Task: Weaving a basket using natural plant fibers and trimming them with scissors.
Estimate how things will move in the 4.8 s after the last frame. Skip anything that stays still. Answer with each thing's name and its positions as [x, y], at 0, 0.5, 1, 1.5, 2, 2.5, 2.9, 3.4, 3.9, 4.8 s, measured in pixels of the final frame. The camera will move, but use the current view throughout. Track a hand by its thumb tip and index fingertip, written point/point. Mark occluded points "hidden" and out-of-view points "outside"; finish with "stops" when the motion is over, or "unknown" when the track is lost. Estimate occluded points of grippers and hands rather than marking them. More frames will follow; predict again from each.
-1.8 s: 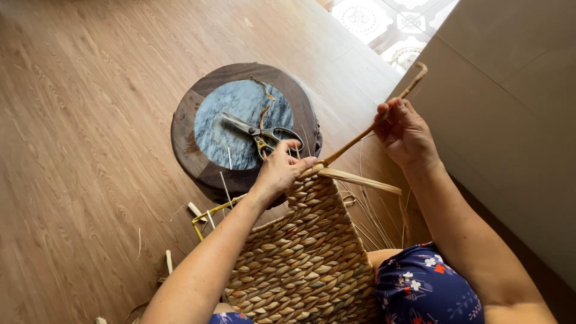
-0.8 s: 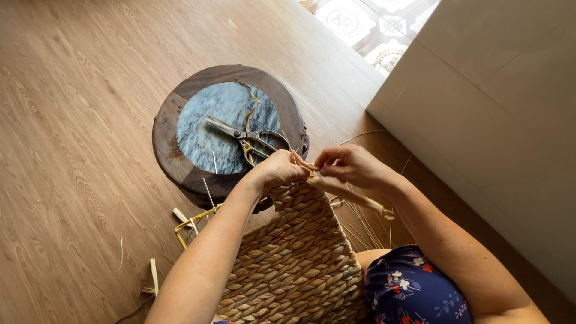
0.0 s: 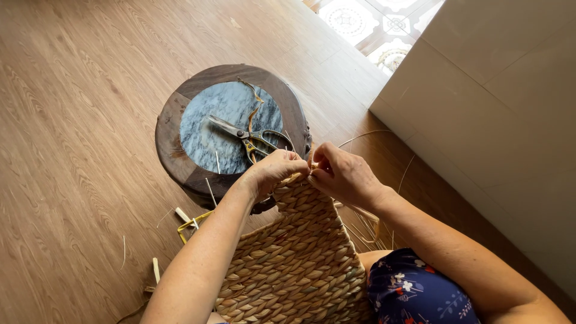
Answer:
tan fiber strand: [311, 162] [330, 173] [326, 167] [314, 178] hidden hidden hidden hidden hidden hidden
pale flat fiber strand: [369, 216] [369, 216] [369, 216] [369, 216] [369, 216] [343, 162] [334, 159] [332, 163] [319, 167] [322, 168]
left hand: [308, 171]/[306, 173] [311, 173]/[301, 172] [313, 170]/[310, 165] [309, 171]/[317, 172] [310, 170]/[316, 173] [312, 171]/[319, 164] [326, 167]/[318, 167] [305, 169]/[304, 155] [290, 174]/[288, 159] [298, 196]/[306, 172]
right hand: [311, 173]/[318, 168] [319, 165]/[312, 166] [315, 165]/[304, 168] [315, 191]/[312, 190] [302, 181]/[292, 183] [340, 170]/[340, 163] [328, 162]/[332, 166] [337, 162]/[333, 159] [310, 165]/[301, 162] [316, 168]/[301, 172]

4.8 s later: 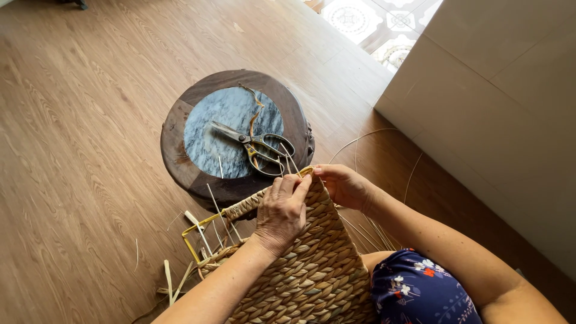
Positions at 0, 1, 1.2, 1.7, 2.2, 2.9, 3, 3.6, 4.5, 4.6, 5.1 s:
woven fiber basket panel: [300, 263] [296, 259] [294, 258] [296, 259] [294, 261] [295, 263] [294, 264] [293, 265] [291, 266] stops
pale flat fiber strand: [311, 170] [302, 170] [302, 168] [305, 169] [307, 172] [348, 123] [352, 125] [379, 175] [356, 180] [360, 181] [366, 182]
left hand: [299, 198]/[307, 173] [300, 170]/[299, 171] [296, 164]/[298, 164] [291, 165]/[294, 169] [291, 166]/[293, 169] [295, 176]/[288, 162] [297, 179]/[286, 156] [306, 180]/[300, 179] [301, 179]/[301, 180] [296, 179]/[299, 180] [294, 178]/[301, 177]
right hand: [317, 169]/[303, 173] [304, 175]/[304, 170] [311, 170]/[311, 171] [314, 167]/[311, 162] [320, 160]/[322, 157] [369, 119]/[366, 122] [392, 104]/[386, 108] [472, 93]/[452, 82] [315, 197]/[298, 179] [318, 204]/[300, 181] [308, 192]/[302, 181]

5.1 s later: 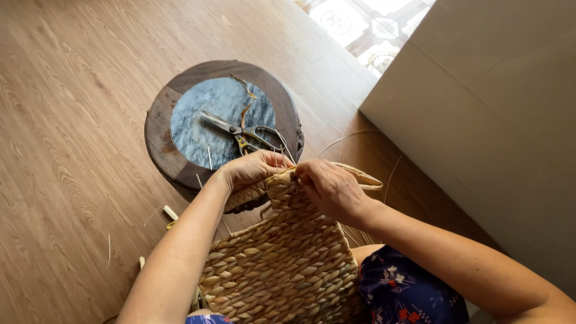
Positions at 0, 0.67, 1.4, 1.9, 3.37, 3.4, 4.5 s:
metal scissors: [238, 131] [238, 131] [238, 131] [238, 131] [238, 131] [242, 120] [343, 174]
pale flat fiber strand: [364, 176] [334, 183] [313, 196] [308, 177] hidden hidden [257, 207]
right hand: [303, 186]/[298, 175] [320, 172]/[305, 164] [321, 184]/[307, 171] [317, 182]/[307, 166] [254, 150]/[253, 137] [254, 152]/[253, 136] [349, 202]/[343, 168]

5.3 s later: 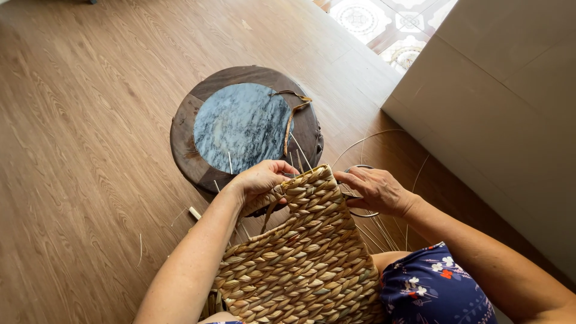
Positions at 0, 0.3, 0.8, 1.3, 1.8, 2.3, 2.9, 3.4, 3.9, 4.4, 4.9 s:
metal scissors: [347, 187] [349, 188] [346, 188] [376, 150] [329, 161] [324, 160] [305, 133] [270, 132] stops
pale flat fiber strand: [269, 213] [278, 208] [269, 213] [269, 180] [286, 148] [288, 147] [262, 152] [212, 198] [204, 192] [203, 190] [211, 191]
left hand: [295, 183]/[299, 179] [294, 179]/[294, 175] [292, 181]/[292, 177] [258, 149]/[267, 149] [302, 154]/[289, 156] [300, 154]/[296, 155] [267, 157]/[268, 155] [290, 174]/[289, 177] [293, 174]/[286, 175] [293, 172]/[285, 178] [288, 174]/[290, 166]
right hand: [346, 207]/[333, 174] [345, 203]/[334, 172] [345, 205]/[334, 174] [380, 171]/[375, 148] [342, 181]/[330, 157] [341, 179]/[328, 157] [317, 154]/[312, 134] [313, 164]/[304, 156] [319, 195]/[294, 178] [313, 185]/[295, 168] [324, 190]/[302, 172]

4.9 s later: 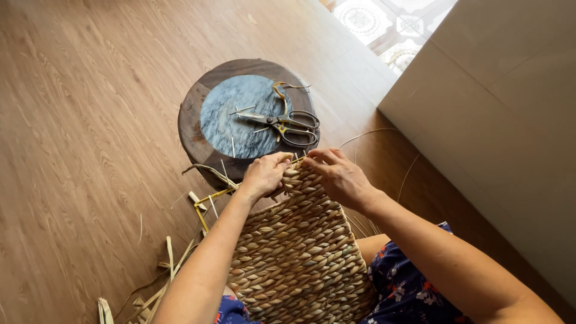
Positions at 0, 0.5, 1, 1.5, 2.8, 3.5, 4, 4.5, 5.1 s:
woven fiber basket panel: [297, 248] [295, 247] [299, 244] [297, 245] [294, 253] [293, 258] [292, 261] [279, 265] [277, 262]
left hand: [290, 161]/[292, 154] [286, 158]/[288, 156] [285, 156]/[289, 158] [288, 157]/[290, 155] [287, 161]/[287, 157] [31, 301]/[49, 279] [221, 218]/[228, 229] [216, 215]/[210, 202] [196, 130]/[206, 117]
right hand: [323, 178]/[304, 160] [316, 177]/[300, 161] [328, 177]/[309, 158] [323, 179]/[308, 156] [310, 186]/[307, 183] [319, 190]/[315, 189] [319, 192]/[317, 190] [302, 213]/[308, 197] [304, 219]/[300, 209]

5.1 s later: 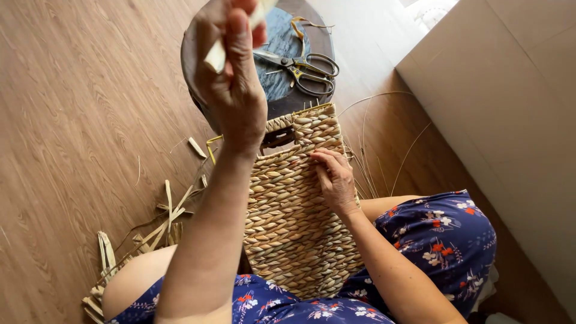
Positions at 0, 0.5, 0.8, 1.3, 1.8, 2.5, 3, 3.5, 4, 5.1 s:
woven fiber basket panel: [290, 200] [291, 194] [290, 198] [293, 196] [298, 193] [317, 180] [288, 204] [285, 196] [294, 204] [301, 203]
thin tapered fiber strip: [236, 38] [279, 38] stops
long thick fiber stalk: hidden hidden hidden hidden hidden hidden hidden hidden [148, 148] [402, 139]
left hand: [242, 26]/[252, 16] [259, 175]/[247, 158] [307, 191]/[305, 170] [329, 182]/[312, 157] [291, 177]/[281, 154] [176, 215]/[175, 210] [202, 206]/[201, 200] [211, 213]/[210, 207] [158, 141]/[152, 131] [255, 156]/[257, 164]
right hand: [317, 165]/[314, 154] [327, 145]/[327, 137] [343, 124]/[343, 123] [347, 124]/[318, 133] [340, 122]/[338, 121] [305, 140]/[309, 133] [272, 167]/[273, 158] [268, 162]/[271, 153] [272, 150]/[270, 136] [305, 137]/[311, 136]

